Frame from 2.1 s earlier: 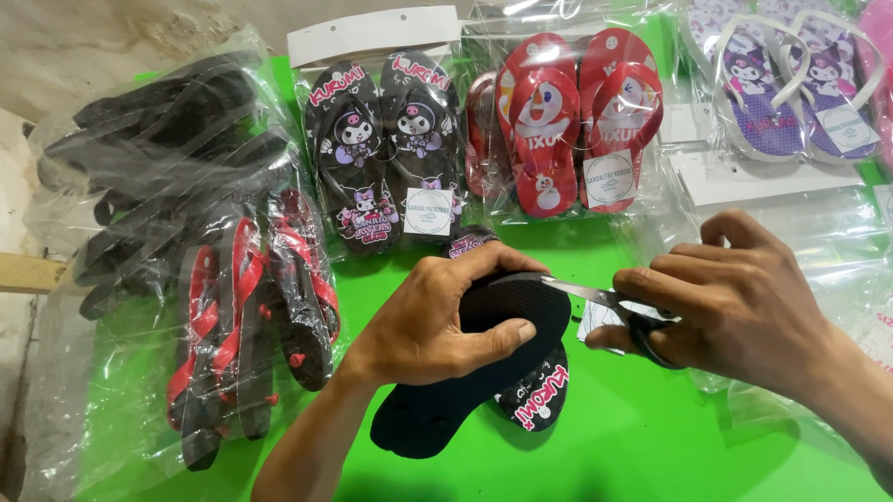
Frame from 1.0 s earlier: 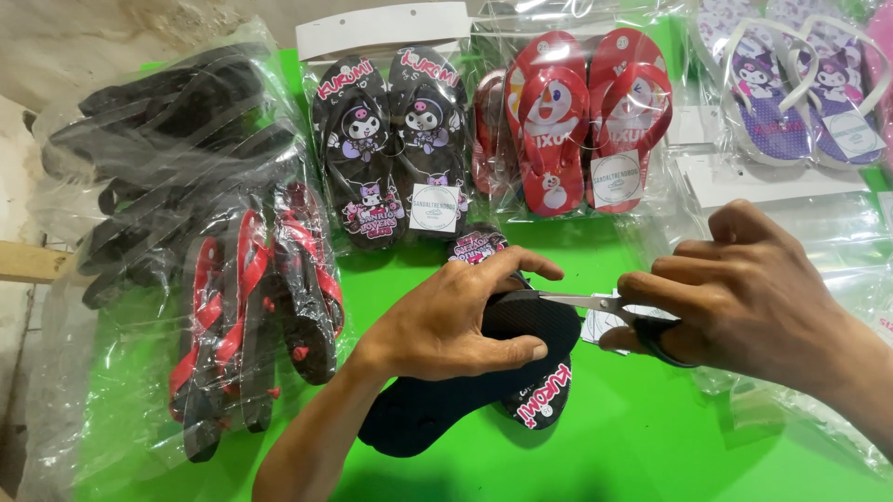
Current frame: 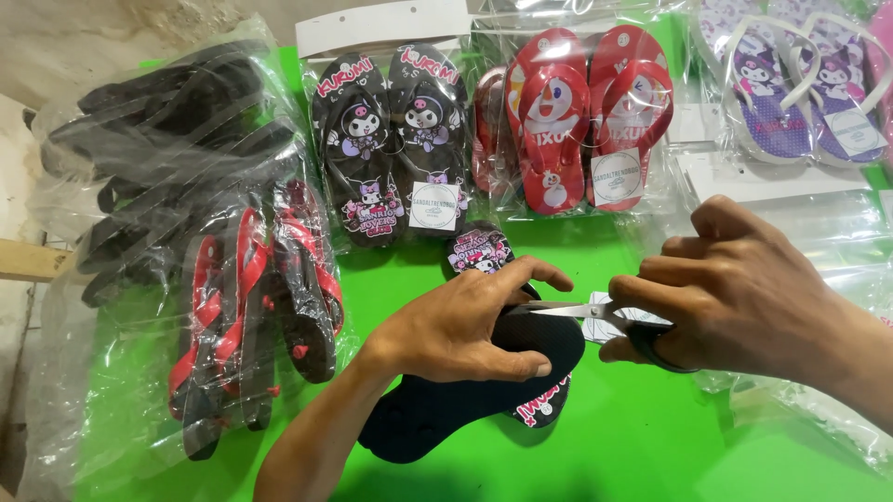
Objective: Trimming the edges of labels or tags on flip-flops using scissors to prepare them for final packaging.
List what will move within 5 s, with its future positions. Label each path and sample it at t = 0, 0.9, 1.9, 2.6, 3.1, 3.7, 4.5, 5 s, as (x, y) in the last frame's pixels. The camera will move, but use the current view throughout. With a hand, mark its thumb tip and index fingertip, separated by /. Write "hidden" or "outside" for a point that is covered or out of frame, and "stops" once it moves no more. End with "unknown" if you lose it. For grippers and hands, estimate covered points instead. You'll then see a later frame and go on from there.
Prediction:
black Kuromi flip-flop: (472, 383) (520, 162) (419, 259) (412, 272) (414, 271) (422, 269) (427, 276) (432, 286)
black-handled scissors: (614, 318) (785, 164) (591, 298) (570, 303) (572, 299) (579, 296) (583, 305) (597, 298)
left hand: (547, 367)/(565, 291) (522, 334)/(483, 315) (493, 297)/(500, 308) (491, 310)/(484, 275) (491, 309)/(484, 279) (495, 318)/(498, 297) (500, 331)/(500, 305) (502, 334)/(500, 319)
right hand: (611, 351)/(631, 307) (707, 197)/(713, 151) (556, 302)/(563, 276) (549, 313)/(567, 293) (549, 311)/(566, 288) (556, 310)/(575, 288) (567, 294)/(589, 300) (567, 303)/(591, 285)

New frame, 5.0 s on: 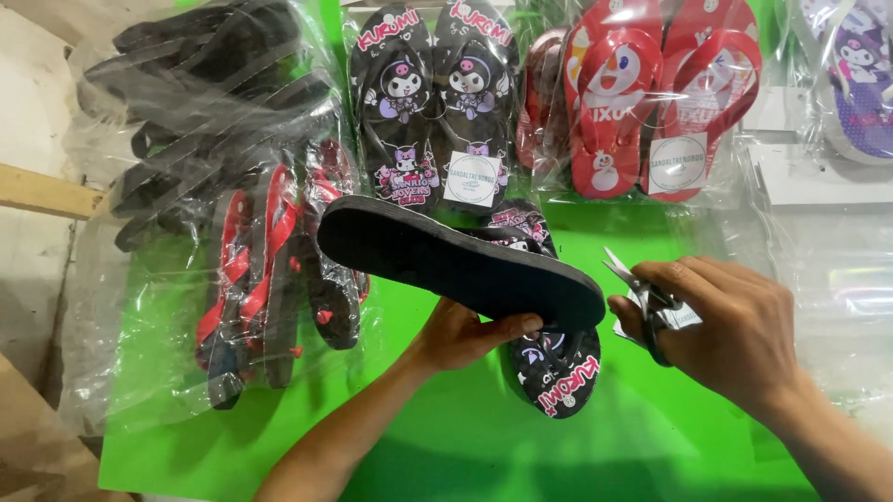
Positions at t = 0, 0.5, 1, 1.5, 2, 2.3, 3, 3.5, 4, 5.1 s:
black Kuromi flip-flop: (463, 265) (452, 344) (510, 352) (515, 357) (522, 357) (537, 334) (551, 269) (502, 233) (486, 230) (500, 214)
black-handled scissors: (643, 297) (646, 313) (615, 294) (607, 280) (611, 276) (643, 254) (667, 211) (628, 297) (604, 327) (572, 329)
left hand: (534, 324)/(531, 306) (477, 328)/(512, 249) (516, 300)/(519, 262) (507, 321)/(529, 285) (519, 310)/(544, 293) (489, 278)/(479, 230) (523, 286)/(536, 245) (482, 255)/(480, 220) (464, 256)/(458, 219) (482, 287)/(466, 239)
right hand: (609, 299)/(638, 283) (603, 324)/(616, 298) (580, 328)/(571, 290) (592, 303)/(574, 299) (591, 306)/(577, 295) (605, 272)/(602, 260) (628, 225)/(627, 219) (589, 322)/(595, 302) (626, 333)/(600, 301) (581, 333)/(582, 313)

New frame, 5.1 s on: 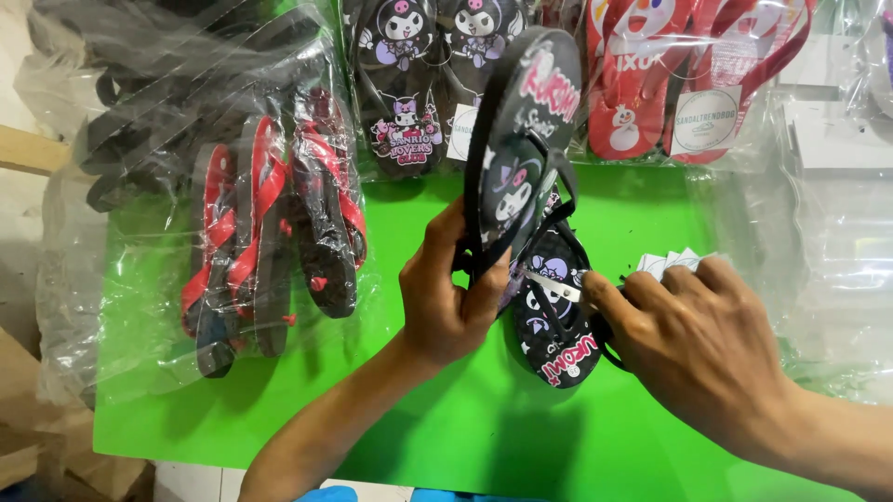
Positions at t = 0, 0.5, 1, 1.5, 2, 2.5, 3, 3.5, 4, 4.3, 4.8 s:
black Kuromi flip-flop: (516, 174) (421, 157) (413, 157) (445, 160) (438, 158) (464, 158) (451, 149) (448, 153) (456, 154) (461, 171) (451, 154)
black-handled scissors: (586, 300) (578, 264) (583, 257) (595, 256) (629, 275) (626, 280) (607, 266) (607, 274) (605, 285) (618, 280) (641, 287)
left hand: (494, 255)/(477, 201) (487, 224)/(489, 224) (494, 217)/(501, 220) (518, 231)/(517, 258) (515, 252)/(516, 232) (524, 256)/(521, 249) (513, 243)/(516, 226) (506, 242)/(517, 226) (508, 244)/(510, 268) (505, 262)/(506, 291) (512, 257)/(527, 240)
right hand: (595, 304)/(597, 284) (599, 272)/(587, 255) (618, 257)/(595, 244) (606, 251)/(601, 233) (647, 284)/(631, 231) (647, 306)/(624, 237) (605, 288)/(601, 231) (626, 264)/(610, 238) (592, 308)/(591, 264) (586, 298)/(585, 267) (613, 302)/(617, 259)

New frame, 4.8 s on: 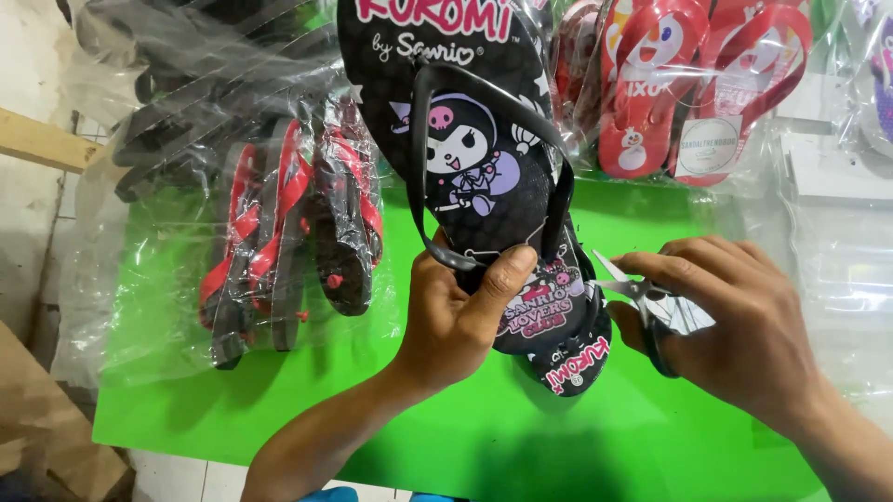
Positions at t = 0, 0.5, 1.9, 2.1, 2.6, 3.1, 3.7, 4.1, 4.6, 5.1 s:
black Kuromi flip-flop: (474, 160) (471, 159) (438, 169) (437, 167) (442, 161) (433, 165) (445, 180) (447, 186) (383, 228) (403, 185)
black-handled scissors: (643, 296) (608, 307) (613, 322) (598, 312) (602, 299) (593, 300) (597, 313) (593, 316) (566, 284) (596, 296)
left hand: (527, 256)/(540, 243) (530, 261)/(531, 250) (536, 268)/(502, 207) (531, 264)/(513, 219) (530, 266)/(517, 234) (527, 264)/(502, 213) (535, 274)/(536, 267) (537, 275)/(535, 260) (528, 268)/(531, 264) (519, 268)/(485, 211)
right hand: (616, 310)/(621, 268) (602, 314)/(606, 292) (582, 386)/(603, 344) (564, 369)/(584, 297) (585, 312)/(609, 294) (584, 316)/(595, 310) (595, 337)/(595, 314) (586, 335)/(607, 328) (569, 277)/(594, 304) (575, 324)/(615, 304)

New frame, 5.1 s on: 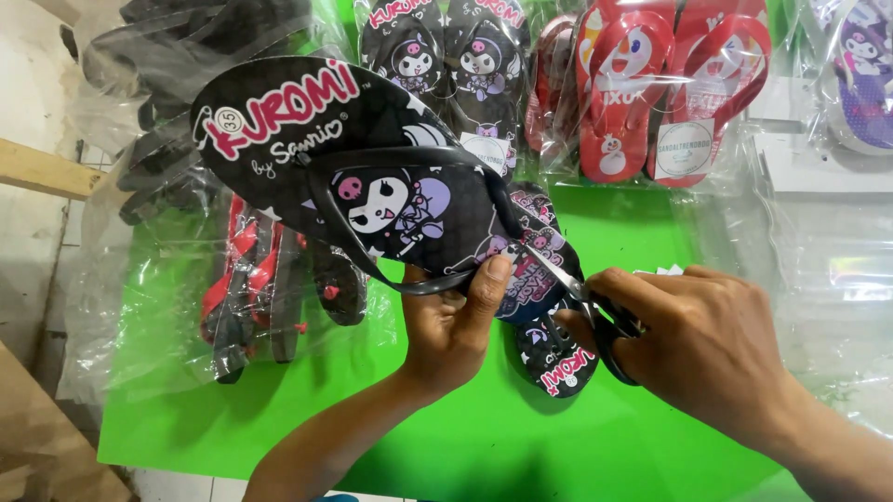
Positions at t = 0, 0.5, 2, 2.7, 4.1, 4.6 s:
black Kuromi flip-flop: (391, 195) (379, 210) (426, 168) (422, 167) (579, 165) (602, 153)
black-handled scissors: (582, 294) (584, 296) (579, 292) (603, 317) (678, 192) (697, 187)
left hand: (504, 269)/(470, 217) (510, 274)/(511, 258) (507, 258)/(492, 218) (498, 260)/(475, 258) (549, 291)/(552, 267) (463, 253)/(475, 260)
right hand: (563, 322)/(601, 302) (569, 314)/(602, 301) (624, 312)/(614, 307) (599, 334)/(633, 328) (615, 232)/(634, 217) (632, 219)/(654, 201)

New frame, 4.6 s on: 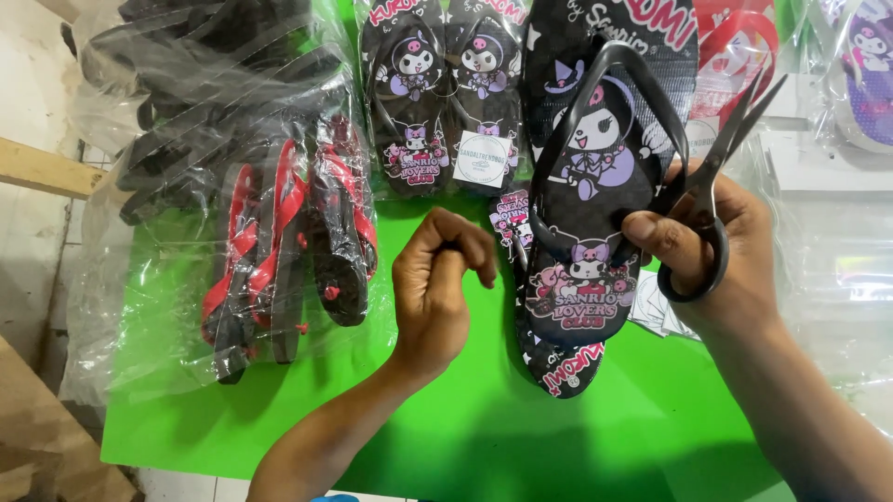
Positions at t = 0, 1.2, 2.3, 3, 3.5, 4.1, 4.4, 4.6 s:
black Kuromi flip-flop: (603, 153) (538, 213) (529, 223) (494, 260) (501, 322) (453, 251) (451, 239) (482, 242)
black-handled scissors: (699, 188) (630, 219) (666, 247) (615, 365) (682, 302) (676, 253) (705, 236) (744, 219)
left hand: (462, 255)/(474, 263) (502, 265)/(494, 236) (446, 228)/(465, 219) (461, 297)/(456, 154) (405, 288)/(544, 224) (350, 271)/(426, 154) (356, 295)/(367, 140) (360, 306)/(349, 129)
right hand: (633, 221)/(656, 203) (584, 257)/(589, 231) (601, 264)/(608, 222) (543, 386)/(582, 316) (609, 309)/(652, 241) (629, 284)/(611, 261) (662, 271)/(629, 228) (669, 254)/(670, 205)

